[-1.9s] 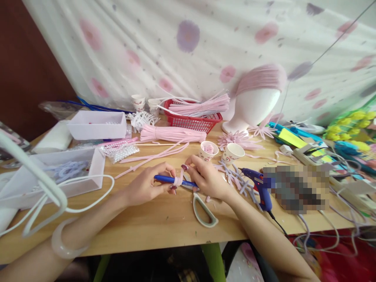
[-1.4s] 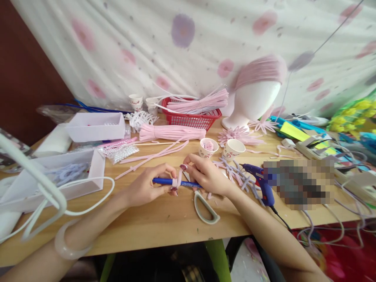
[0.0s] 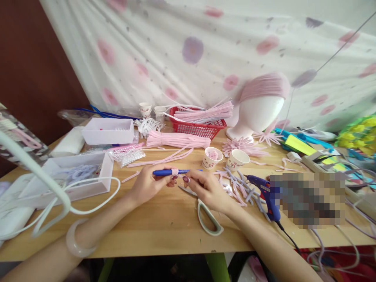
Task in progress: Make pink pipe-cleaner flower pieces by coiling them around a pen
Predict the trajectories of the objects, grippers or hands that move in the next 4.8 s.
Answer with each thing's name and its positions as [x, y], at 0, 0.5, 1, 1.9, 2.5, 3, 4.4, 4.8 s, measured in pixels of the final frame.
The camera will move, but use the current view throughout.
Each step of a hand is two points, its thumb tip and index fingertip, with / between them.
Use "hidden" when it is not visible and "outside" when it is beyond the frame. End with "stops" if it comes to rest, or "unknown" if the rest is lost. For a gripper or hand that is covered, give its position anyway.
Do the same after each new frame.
blue pen: [178, 172] [186, 188] [181, 174] [182, 188] [185, 176] [190, 183] [186, 178] [186, 178]
pink pipe cleaner: [175, 172] [177, 184] [177, 175] [179, 187] [180, 176] [181, 182] [186, 179] [184, 178]
left hand: [178, 177]/[176, 173] [181, 189]/[178, 187] [181, 178]/[176, 176] [180, 192]/[179, 187] [182, 178]/[174, 172] [178, 176]/[179, 180] [181, 183]/[179, 177] [184, 184]/[182, 179]
right hand: [185, 179]/[189, 190] [190, 179]/[192, 188] [183, 178]/[185, 190] [195, 180]/[203, 192] [185, 185]/[186, 186] [191, 183]/[192, 190] [195, 168]/[191, 189] [184, 182]/[186, 196]

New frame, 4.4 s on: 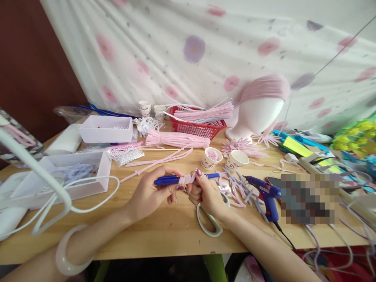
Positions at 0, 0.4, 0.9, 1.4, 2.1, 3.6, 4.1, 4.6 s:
blue pen: [187, 179] [186, 179] [185, 177] [187, 179] [191, 174] [171, 165] stops
pink pipe cleaner: [186, 179] [185, 179] [184, 177] [184, 179] [190, 175] [178, 176] [178, 178] [179, 185]
left hand: [182, 184]/[179, 178] [184, 185]/[182, 179] [181, 181]/[179, 176] [182, 184]/[175, 183] [174, 181]/[179, 182] [177, 177]/[177, 176] [178, 180]/[179, 177] [175, 180]/[176, 179]
right hand: [196, 169]/[192, 190] [185, 183]/[186, 197] [195, 172]/[185, 189] [189, 176]/[185, 188] [182, 179]/[184, 177] [185, 174]/[173, 176] [181, 177]/[171, 170] [180, 176]/[181, 183]

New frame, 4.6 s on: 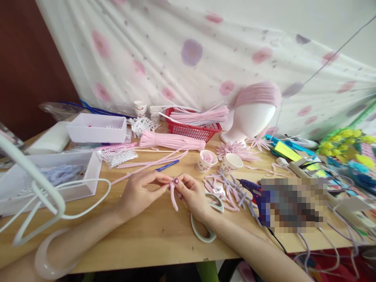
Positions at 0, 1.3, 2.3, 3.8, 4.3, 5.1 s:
pink pipe cleaner: [173, 188] [171, 183] [172, 190] [172, 185] [173, 188] [171, 198]
left hand: [169, 183]/[170, 182] [172, 181]/[168, 184] [176, 191]/[171, 194] [172, 180]/[169, 181] [176, 186]/[173, 187] [177, 191]/[176, 196]
right hand: [174, 179]/[175, 186] [172, 183]/[173, 184] [174, 198]/[178, 197] [170, 187]/[176, 181] [171, 188]/[174, 185] [167, 202]/[182, 200]

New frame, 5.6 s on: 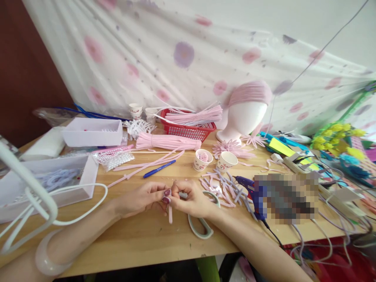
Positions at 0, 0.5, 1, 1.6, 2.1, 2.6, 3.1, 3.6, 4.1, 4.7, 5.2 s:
pink pipe cleaner: [169, 199] [169, 193] [170, 190] [165, 183] [160, 180] [162, 179] [163, 179] [162, 178] [166, 182] [164, 186] [163, 188]
left hand: [169, 194]/[173, 202] [168, 188]/[170, 195] [170, 187]/[166, 194] [165, 180]/[161, 188] [163, 173]/[161, 185] [164, 173]/[162, 185] [164, 174]/[164, 179] [163, 171]/[161, 181] [169, 179]/[166, 183] [168, 185]/[166, 190] [165, 188]/[162, 191]
right hand: [165, 201]/[180, 202] [171, 187]/[171, 183] [177, 186]/[183, 188] [176, 175]/[174, 183] [170, 186]/[167, 197] [168, 192]/[168, 204] [173, 186]/[175, 197] [164, 196]/[166, 201] [171, 184]/[172, 176] [171, 185]/[164, 190] [175, 187]/[165, 185]

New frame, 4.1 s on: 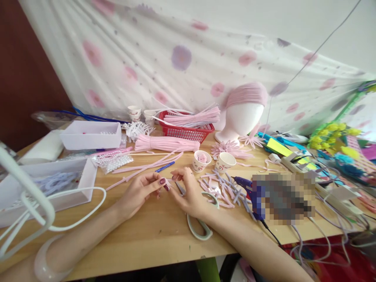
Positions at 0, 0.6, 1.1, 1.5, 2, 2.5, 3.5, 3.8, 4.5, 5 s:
left hand: [168, 181]/[165, 184] [167, 186]/[165, 192] [164, 189]/[161, 193] [161, 180]/[159, 190] [167, 185]/[163, 191] [168, 184]/[167, 187] [164, 185]/[167, 187] [161, 183]/[168, 185] [167, 185]/[165, 187] [163, 182]/[165, 182]
right hand: [170, 186]/[171, 177] [170, 187]/[163, 192] [174, 188]/[164, 187] [173, 188]/[164, 187] [172, 187]/[166, 185] [169, 186]/[169, 188] [171, 187]/[171, 196] [170, 183]/[172, 192] [172, 187]/[169, 194] [172, 185]/[168, 192]

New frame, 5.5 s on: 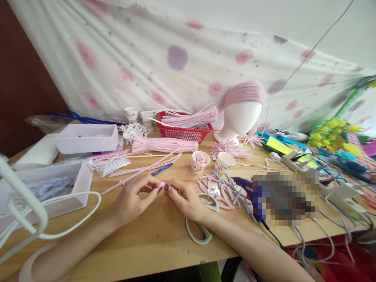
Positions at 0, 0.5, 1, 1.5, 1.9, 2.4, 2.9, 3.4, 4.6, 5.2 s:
left hand: [159, 187]/[161, 187] [155, 185]/[161, 184] [156, 185]/[162, 184] [156, 184]/[158, 184] [157, 191]/[165, 187] [156, 193]/[169, 185] [158, 188]/[162, 191] [164, 186]/[164, 192] [160, 184]/[158, 192] [160, 185]/[156, 195]
right hand: [167, 186]/[164, 196] [164, 187]/[161, 188] [169, 187]/[162, 188] [170, 187]/[163, 187] [169, 189]/[163, 191] [165, 186]/[162, 201] [167, 189]/[168, 203] [167, 190]/[167, 203] [163, 193]/[163, 207] [165, 193]/[164, 205]

